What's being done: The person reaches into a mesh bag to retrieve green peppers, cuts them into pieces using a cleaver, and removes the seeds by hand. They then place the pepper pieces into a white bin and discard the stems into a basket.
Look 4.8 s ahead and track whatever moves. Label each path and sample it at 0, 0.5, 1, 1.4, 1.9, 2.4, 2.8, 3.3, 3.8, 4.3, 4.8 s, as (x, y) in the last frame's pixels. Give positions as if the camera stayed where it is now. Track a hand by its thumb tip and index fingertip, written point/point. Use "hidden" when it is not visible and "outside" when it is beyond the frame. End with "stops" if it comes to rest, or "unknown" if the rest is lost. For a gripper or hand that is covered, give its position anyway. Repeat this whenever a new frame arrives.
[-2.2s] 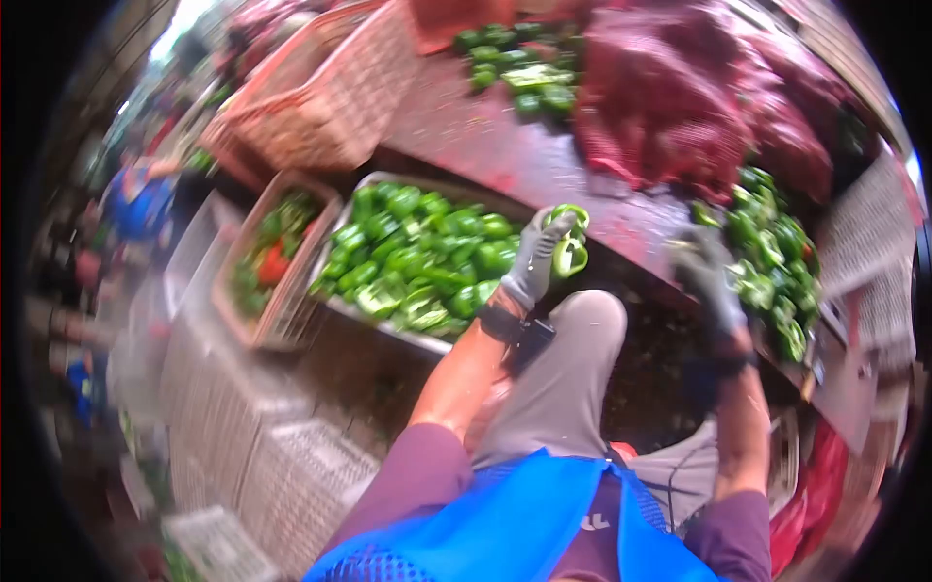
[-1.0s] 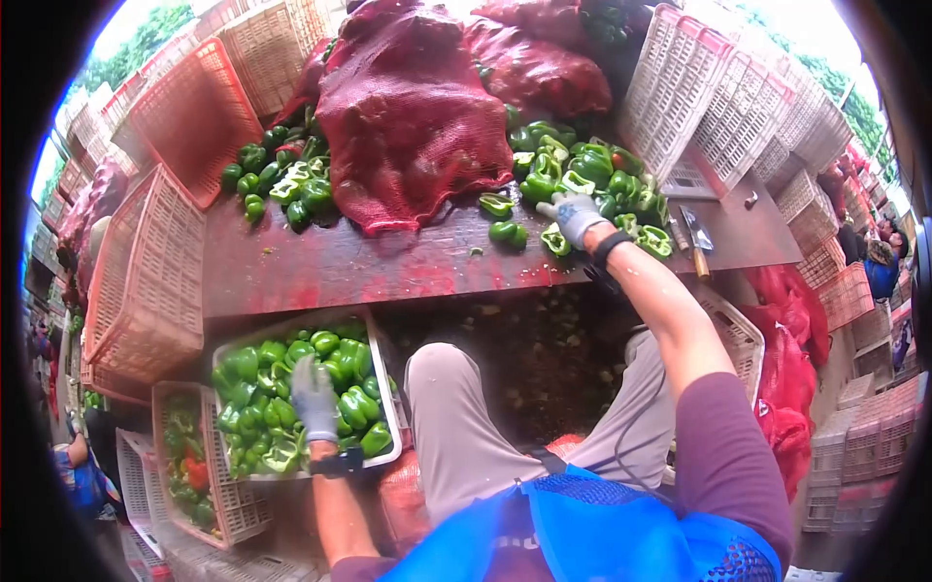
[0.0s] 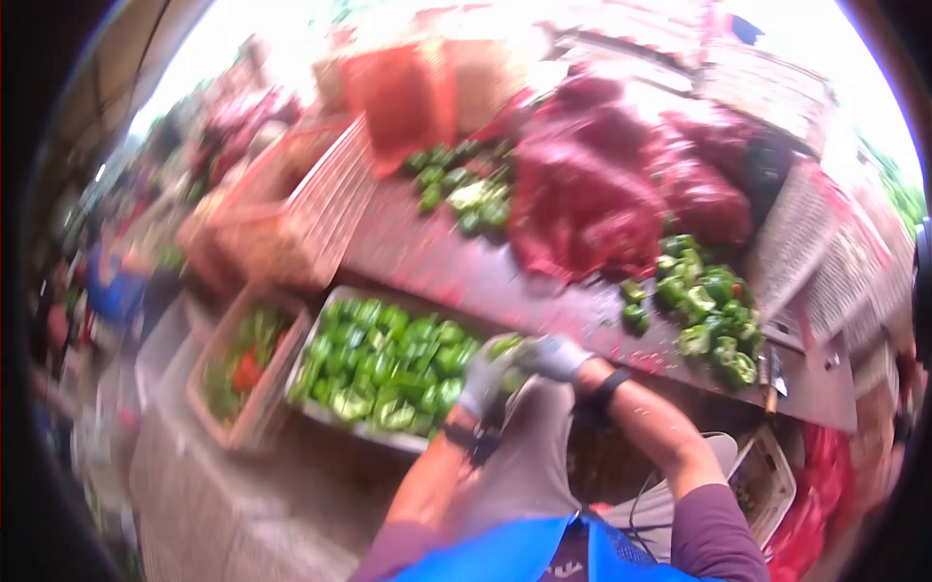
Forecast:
green pepper half: (695, 342) (695, 342) (695, 342) (714, 331) (633, 343) (635, 355) (639, 366) (401, 314) hidden hidden hidden
green pepper half: hidden hidden hidden hidden hidden (493, 217) (493, 217) (493, 217) (493, 217) (484, 227) (537, 269)
left hand: (512, 348)/(516, 337) (386, 360)/(376, 340) (369, 378)/(351, 355) (466, 360)/(459, 342) (603, 328)/(611, 320) (616, 363)/(611, 344) (619, 364)/(619, 352) (413, 326)/(399, 301) (482, 224)/(467, 219) (484, 220)/(477, 211) (537, 268)/(539, 248)
right hand: (523, 363)/(524, 361) (654, 352)/(645, 347) (754, 418)/(760, 405) (693, 335)/(705, 339) (611, 350)/(613, 320) (620, 363)/(636, 327) (625, 372)/(626, 339) (745, 376)/(749, 349) (736, 355)/(738, 340) (683, 348)/(678, 332) (558, 269)/(562, 244)

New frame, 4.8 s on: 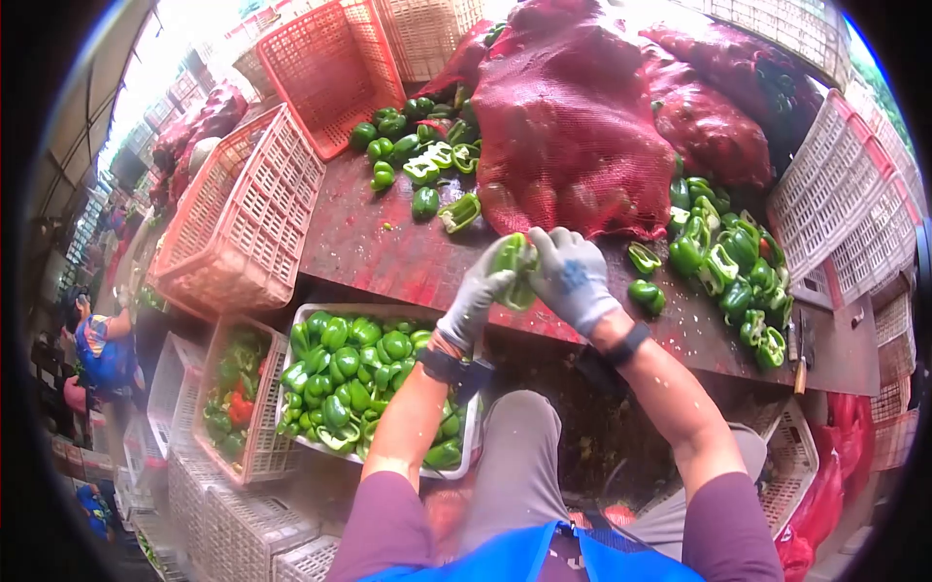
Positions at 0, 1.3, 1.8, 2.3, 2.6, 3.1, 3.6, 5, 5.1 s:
green pepper half: (460, 212) (460, 212) (460, 212) (466, 210) (465, 231) (492, 309) (490, 344) hidden hidden
left hand: (510, 271)/(511, 236) (442, 335)/(431, 328) (441, 338)/(427, 337) (467, 207)/(464, 188) (468, 224)/(468, 220) (482, 303)/(485, 297) (473, 357)/(490, 353) (437, 189)/(426, 170) (454, 172)/(443, 154)
right hand: (540, 267)/(540, 234) (789, 349)/(781, 348) (819, 451)/(820, 452) (795, 436)/(799, 423) (757, 353)/(759, 332) (514, 341)/(492, 323) (492, 391)/(475, 375) (780, 457)/(790, 450) (766, 452)/(775, 444)

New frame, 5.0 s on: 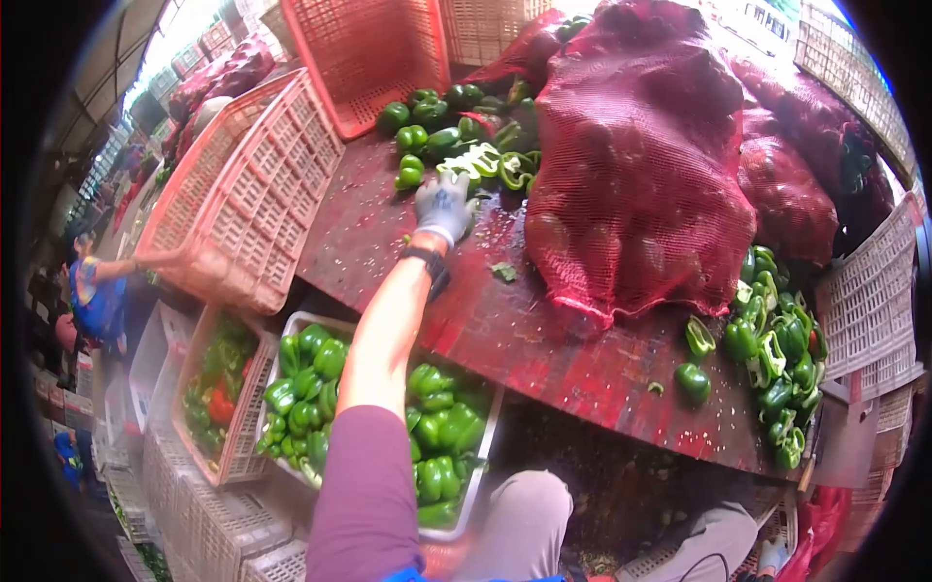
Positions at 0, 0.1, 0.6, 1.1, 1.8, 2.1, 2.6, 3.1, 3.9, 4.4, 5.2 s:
green pepper half: (456, 169) (453, 166) (436, 198) (439, 266) (447, 273) stops
green pepper half: (482, 159) (483, 155) (473, 180) (482, 208) (497, 259) stops
green pepper half: (515, 170) (515, 170) (507, 201) (515, 262) (590, 475) (602, 490) (638, 480) (688, 509) (687, 518) (689, 509) (398, 502)
left hand: (477, 207)/(466, 180) (500, 188)/(491, 162) (505, 201)/(489, 193) (499, 262)/(511, 253) (602, 447)/(607, 439) (610, 466)/(616, 459) (630, 468)/(646, 452) (687, 499)/(694, 483) (695, 526)/(702, 507) (695, 504)/(703, 489) (410, 511)/(401, 497)
right hand: (766, 546)/(776, 539) (755, 540)/(764, 532) (712, 534)/(718, 526) (788, 507)/(798, 492) (607, 490)/(619, 460) (606, 494)/(623, 468) (665, 469)/(668, 454) (698, 510)/(708, 488) (711, 504)/(713, 488) (712, 515)/(718, 501) (785, 548)/(790, 539)

